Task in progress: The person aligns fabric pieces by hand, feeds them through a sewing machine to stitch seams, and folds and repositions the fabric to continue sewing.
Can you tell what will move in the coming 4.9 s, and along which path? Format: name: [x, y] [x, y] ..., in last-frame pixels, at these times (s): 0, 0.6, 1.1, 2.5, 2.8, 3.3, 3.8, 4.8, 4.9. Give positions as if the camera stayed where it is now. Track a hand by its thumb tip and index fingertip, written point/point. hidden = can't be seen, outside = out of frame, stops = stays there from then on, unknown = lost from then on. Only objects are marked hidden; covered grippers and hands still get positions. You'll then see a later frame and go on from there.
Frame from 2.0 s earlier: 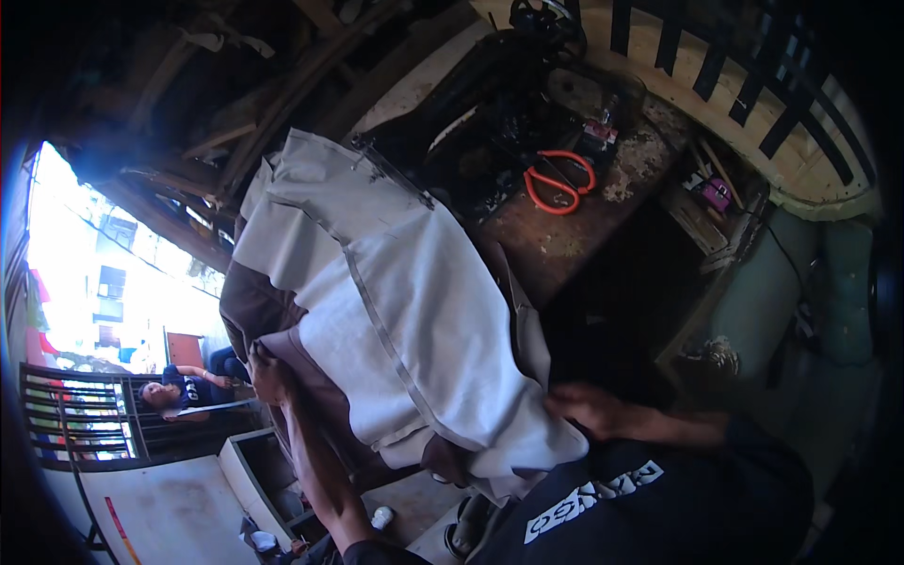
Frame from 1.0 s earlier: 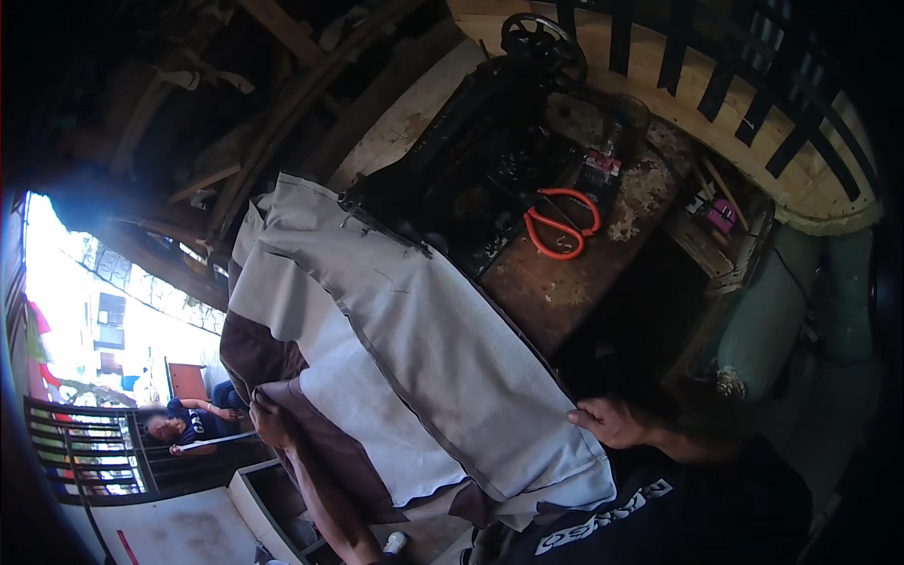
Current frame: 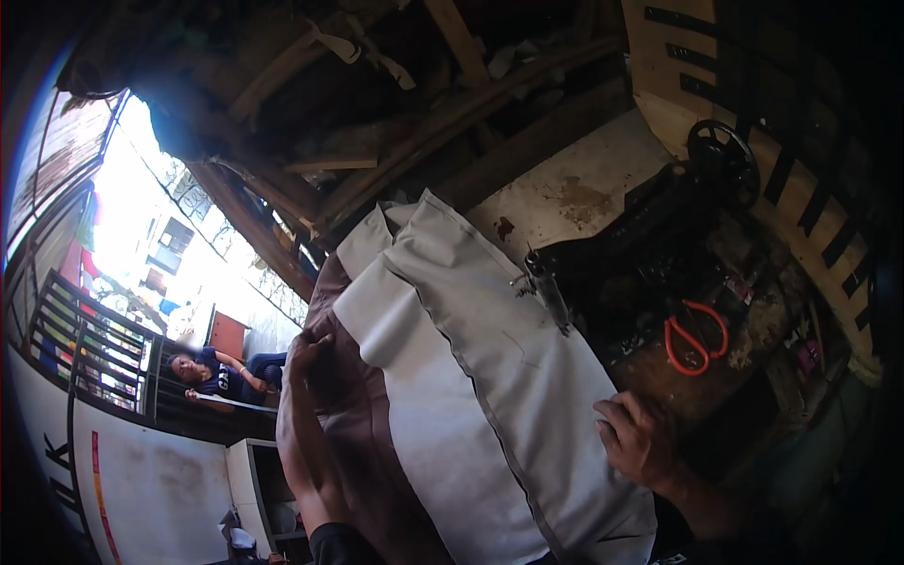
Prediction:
brown and grey seat cover: [445, 395] [423, 265] [468, 354] [447, 429] [449, 436] [447, 446] [398, 495] [387, 507] [385, 512]
left hand: [329, 330]/[306, 318] [322, 216]/[316, 205] [379, 274]/[362, 262] [428, 468]/[410, 455] [430, 463]/[420, 452] [426, 460]/[418, 450] outside/[530, 555] outside outside
right hand: [601, 431]/[600, 412] [602, 427]/[600, 408] [603, 433]/[600, 416] [640, 466]/[659, 429] [665, 464]/[665, 429] [652, 472]/[662, 438] [524, 490]/[519, 482] [530, 490]/[519, 485] [521, 503]/[511, 499]

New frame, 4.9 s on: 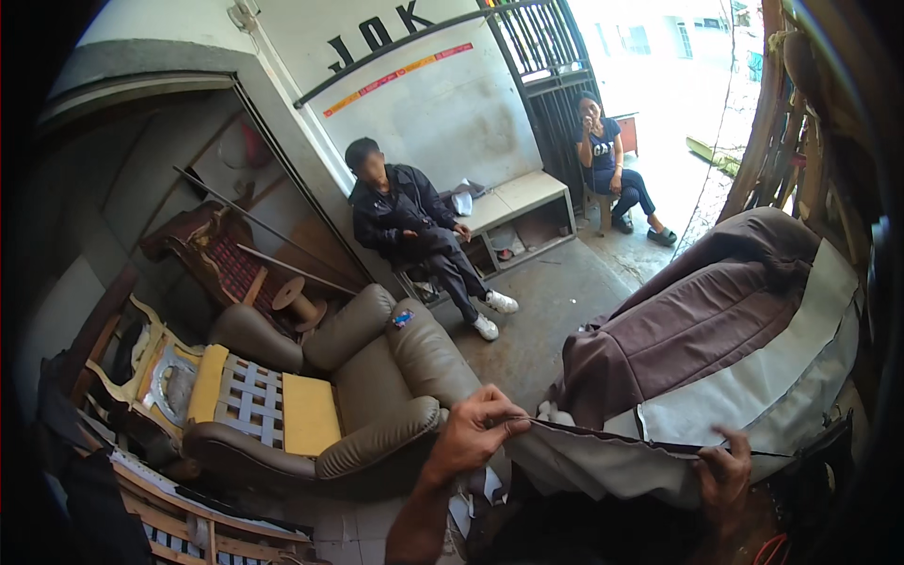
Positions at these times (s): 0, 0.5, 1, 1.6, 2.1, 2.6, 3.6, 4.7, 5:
brown and grey seat cover: [706, 360] [695, 360] [686, 365] [696, 359] [694, 360] [693, 360] [710, 361] [716, 384] [698, 359]
left hand: [528, 431]/[526, 421] [544, 397]/[548, 396] [541, 403]/[545, 401] [551, 394]/[553, 395] [560, 401]/[562, 402] [564, 406]/[565, 409] [561, 394]/[567, 401] [528, 372]/[533, 379] [530, 380]/[536, 385]
right hand: [697, 466]/[706, 456] [692, 468]/[700, 467] [692, 461]/[698, 456] [697, 449]/[703, 441] [688, 446]/[695, 440] [688, 452]/[694, 444] [623, 442]/[621, 445] [678, 438]/[687, 422] [663, 423]/[667, 405]

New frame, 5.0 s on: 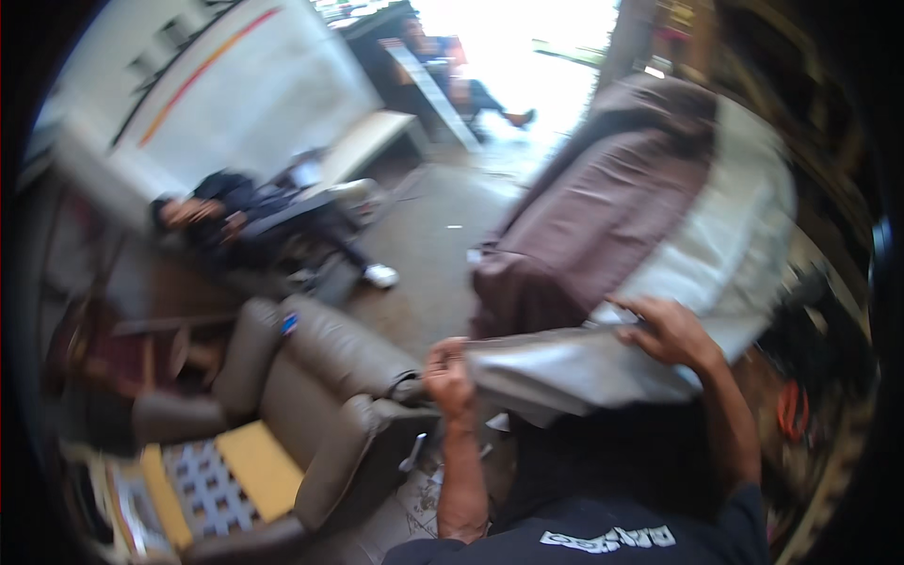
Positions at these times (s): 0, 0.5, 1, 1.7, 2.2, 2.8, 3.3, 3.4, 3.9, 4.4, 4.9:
brown and grey seat cover: [636, 247] [618, 256] [645, 253] [611, 258] [629, 258] [640, 266] [640, 277] [640, 282] [639, 297] [654, 286] [662, 286]
left hand: [452, 339]/[460, 343] [463, 352]/[468, 352] [464, 326]/[471, 328] [487, 333]/[490, 334] [477, 333]/[482, 336] [476, 339]/[484, 342] [484, 470]/[488, 465] [507, 486]/[513, 481] [643, 404]/[637, 391] [630, 387]/[629, 383] [631, 389]/[627, 383]
right hand: [625, 328]/[619, 307] [637, 355]/[636, 341] [636, 323]/[637, 307] [630, 343]/[636, 340] [647, 320]/[654, 318] [633, 342]/[638, 340] [667, 353]/[664, 340] [669, 366]/[670, 357] [660, 381]/[669, 370] [645, 381]/[655, 374] [647, 381]/[653, 375]

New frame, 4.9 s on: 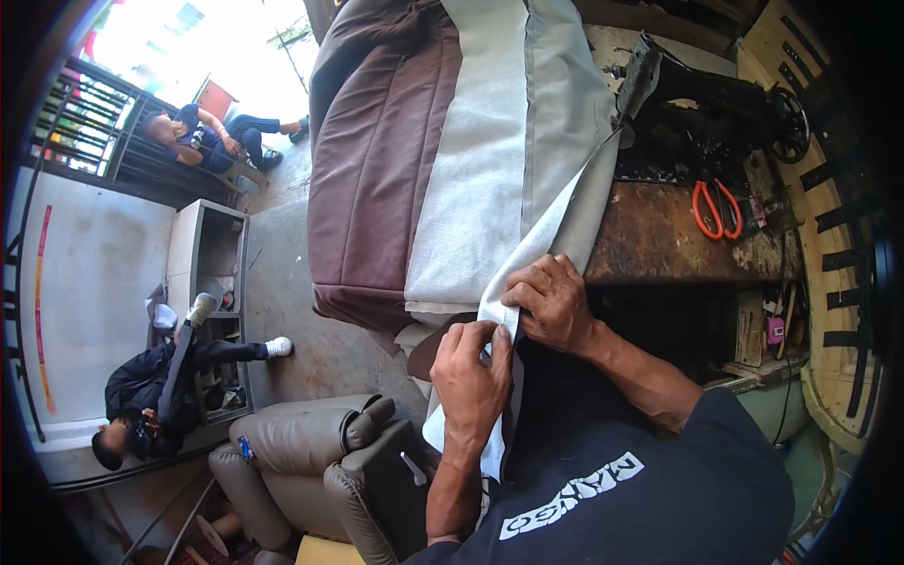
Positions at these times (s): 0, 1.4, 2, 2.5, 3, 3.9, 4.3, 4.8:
brown and grey seat cover: [459, 205] [458, 196] [457, 204] [452, 217] [441, 226] [438, 209] [433, 220] [433, 207]
left hand: [499, 330]/[490, 327] [487, 334]/[483, 340] [489, 338]/[486, 337] [332, 509]/[329, 507] [396, 425]/[386, 415] [401, 354]/[343, 354] [368, 364]/[364, 353] [364, 366]/[364, 357]
right hand: [516, 303]/[515, 298] [508, 304]/[510, 298] [514, 301]/[513, 299] [513, 300]/[517, 296] [451, 326]/[456, 313] [441, 292]/[425, 287] [444, 299]/[431, 293] [340, 273]/[340, 264]

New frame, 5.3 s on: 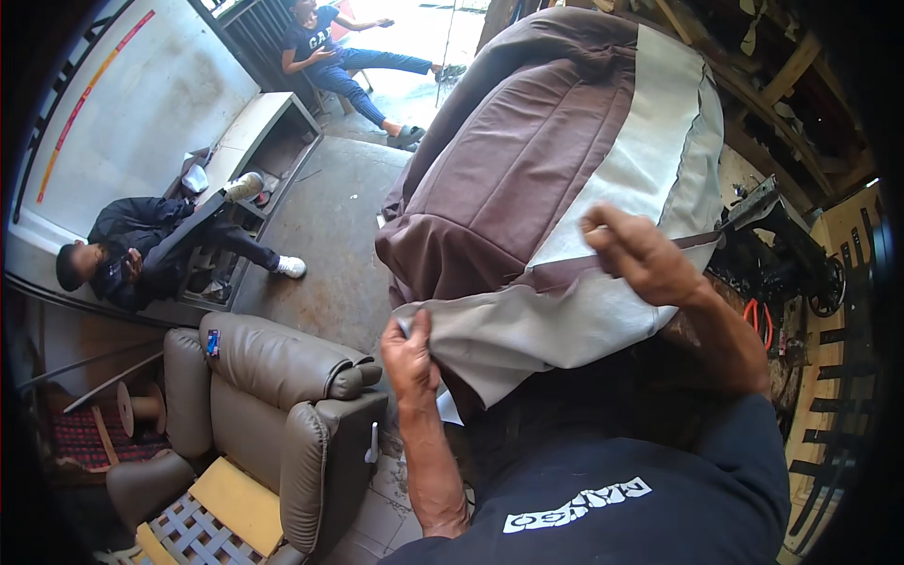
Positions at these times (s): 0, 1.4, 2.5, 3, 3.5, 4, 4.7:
brown and grey seat cover: [558, 212] [561, 213] [640, 258] [617, 273] [574, 222] [620, 209] [621, 199]
left hand: [417, 307]/[414, 306] [374, 355]/[346, 339] [419, 369]/[407, 349] [450, 379]/[448, 364] [436, 455]/[427, 453] [497, 171]/[476, 151] [464, 143]/[443, 133]
right hand: [594, 247]/[593, 250] [410, 368]/[417, 350] outside/[556, 554] [547, 505]/[544, 492] [649, 379]/[661, 373] [625, 363]/[633, 358] [656, 398]/[657, 404]

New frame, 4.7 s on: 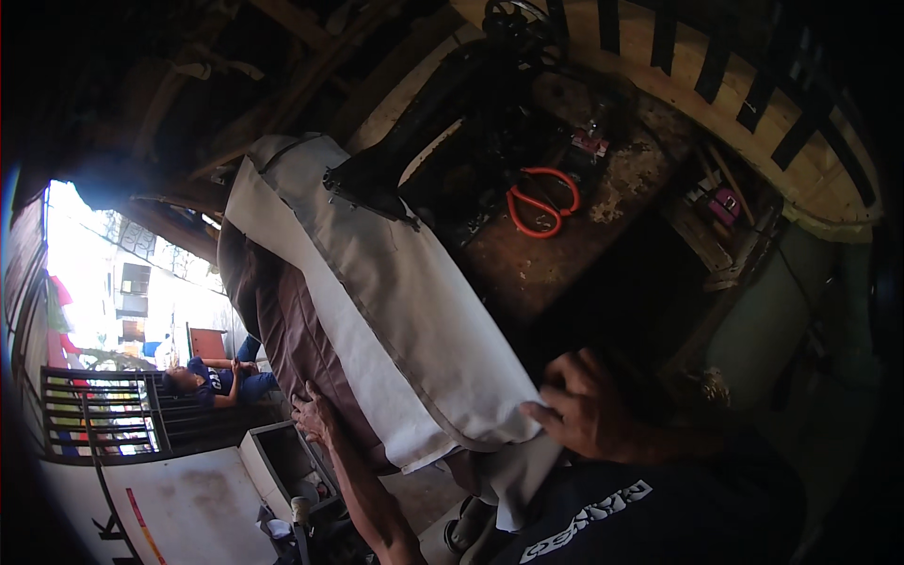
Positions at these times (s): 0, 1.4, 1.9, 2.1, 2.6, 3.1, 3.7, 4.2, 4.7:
brown and grey seat cover: [374, 311] [364, 289] [366, 280] [370, 278] [364, 274] [363, 282] [361, 269] [359, 266] [353, 267]
left hand: [312, 391]/[302, 398] [464, 292]/[458, 257] [480, 302]/[465, 261] [483, 306]/[468, 262] [492, 313]/[470, 266] [513, 323]/[473, 267] [513, 320]/[474, 265] [487, 299]/[452, 244] [462, 270]/[440, 237]
right hand: [529, 416]/[545, 408] [539, 398]/[511, 388] [557, 394]/[533, 385] [558, 396]/[533, 386] [559, 393]/[536, 387] [502, 298]/[492, 292] [387, 188]/[391, 194] [384, 189]/[388, 176] [367, 167]/[372, 159]

